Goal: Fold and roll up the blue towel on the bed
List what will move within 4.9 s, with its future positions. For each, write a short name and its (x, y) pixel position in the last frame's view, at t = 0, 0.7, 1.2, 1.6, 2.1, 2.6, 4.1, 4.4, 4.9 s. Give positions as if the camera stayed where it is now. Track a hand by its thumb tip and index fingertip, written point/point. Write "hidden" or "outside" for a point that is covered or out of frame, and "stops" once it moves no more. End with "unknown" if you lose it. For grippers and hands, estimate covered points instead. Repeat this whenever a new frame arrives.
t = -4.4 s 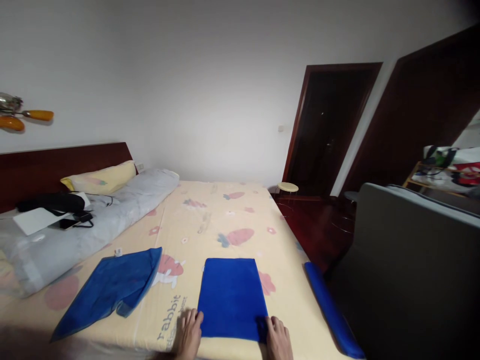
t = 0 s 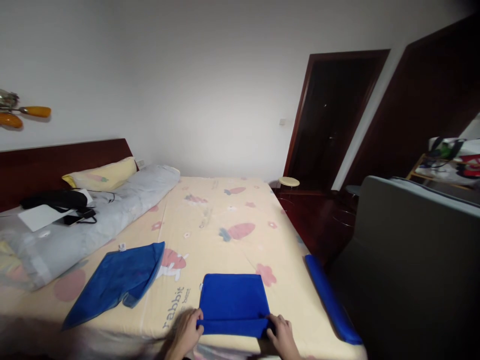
bright blue towel: (234, 304) (234, 302) (234, 303) (234, 306) (234, 301) (234, 303) (234, 316) (235, 308) (236, 298)
left hand: (194, 328)/(202, 321) (219, 334)/(226, 314) (196, 334)/(208, 314) (195, 323)/(203, 307) (225, 328)/(231, 309) (194, 330)/(203, 308) (201, 333)/(214, 308) (205, 323)/(213, 300) (221, 322)/(224, 304)
right hand: (271, 329)/(264, 318) (247, 346)/(234, 321) (274, 341)/(260, 320) (267, 321)/(262, 316) (240, 330)/(231, 311) (271, 333)/(258, 311) (275, 339)/(262, 315) (267, 320)/(259, 304) (246, 299)/(244, 288)

